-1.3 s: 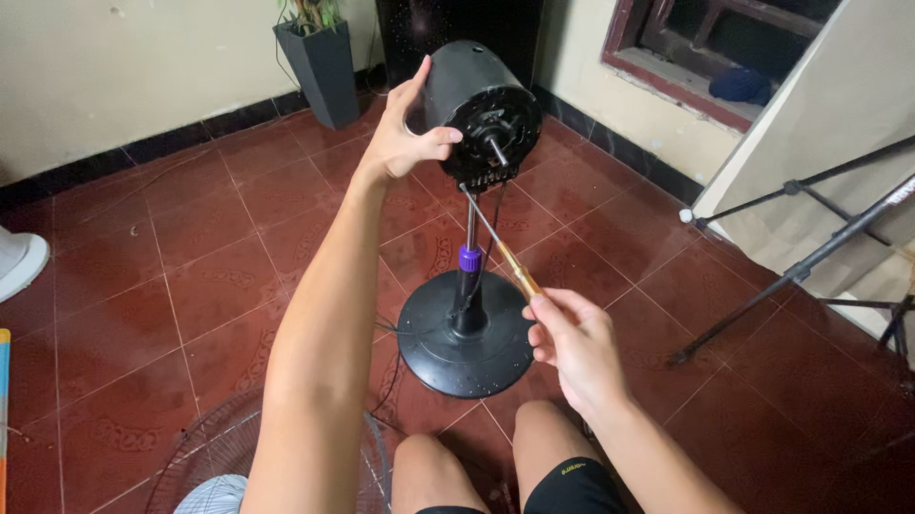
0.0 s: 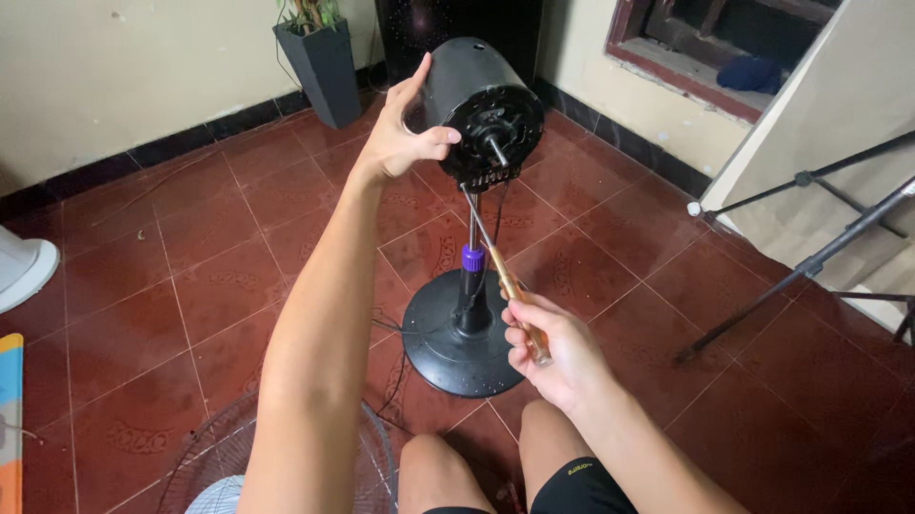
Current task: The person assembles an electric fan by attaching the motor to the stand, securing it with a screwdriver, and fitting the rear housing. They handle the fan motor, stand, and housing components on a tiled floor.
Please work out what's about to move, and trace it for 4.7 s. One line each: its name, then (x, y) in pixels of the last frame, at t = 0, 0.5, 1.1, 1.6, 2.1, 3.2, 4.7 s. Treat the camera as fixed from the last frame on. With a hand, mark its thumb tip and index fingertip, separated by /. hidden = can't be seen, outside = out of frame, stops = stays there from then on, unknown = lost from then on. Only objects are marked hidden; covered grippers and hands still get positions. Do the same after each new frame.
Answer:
long orange-handled screwdriver: (506, 277) (499, 278) (502, 278) (500, 280) (497, 284) (506, 293) (502, 298)
black fan motor: (483, 110) (477, 110) (478, 114) (481, 115) (475, 119) (488, 127) (476, 127)
left hand: (454, 147)/(428, 54) (448, 145)/(421, 55) (450, 151)/(422, 61) (450, 152)/(422, 65) (448, 152)/(419, 63) (458, 160)/(432, 74) (447, 207)/(410, 125)
right hand: (520, 304)/(509, 296) (517, 298)/(501, 300) (526, 276)/(499, 291) (507, 283)/(497, 288) (512, 286)/(495, 290) (502, 263)/(485, 266) (483, 267)/(480, 262)

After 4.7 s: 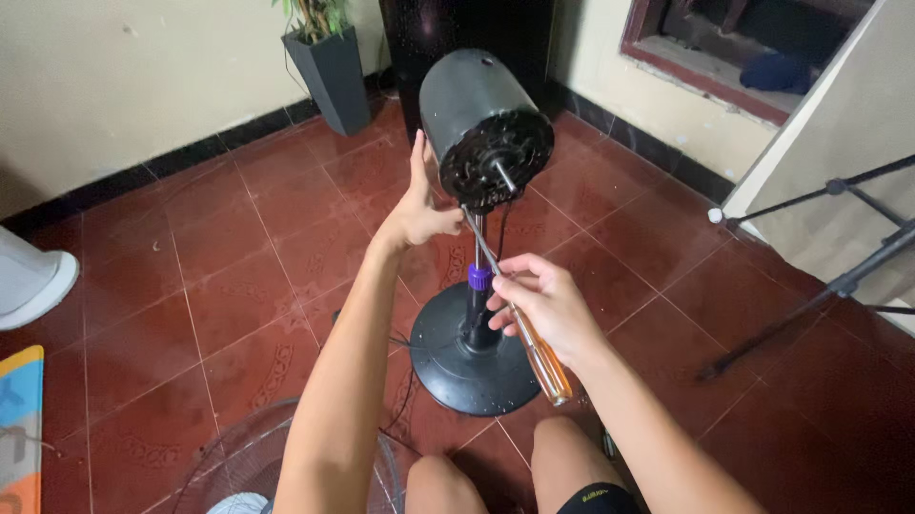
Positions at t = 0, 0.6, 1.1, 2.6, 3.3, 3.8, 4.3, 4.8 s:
long orange-handled screwdriver: (516, 310) (515, 308) (521, 318) (622, 394) (617, 393) (631, 400) (634, 390) (635, 394)
left hand: (456, 213)/(416, 127) (460, 208)/(464, 154) (459, 211)/(456, 176) (578, 398)/(576, 376) (569, 404)/(577, 384) (570, 401)/(577, 382) (568, 406)/(567, 392) (572, 407)/(569, 394)
right hand: (496, 278)/(492, 271) (502, 273)/(496, 271) (514, 280)/(497, 281) (618, 396)/(619, 399) (615, 395)/(618, 390) (626, 403)/(632, 396) (628, 394)/(637, 382) (586, 401)/(584, 393)

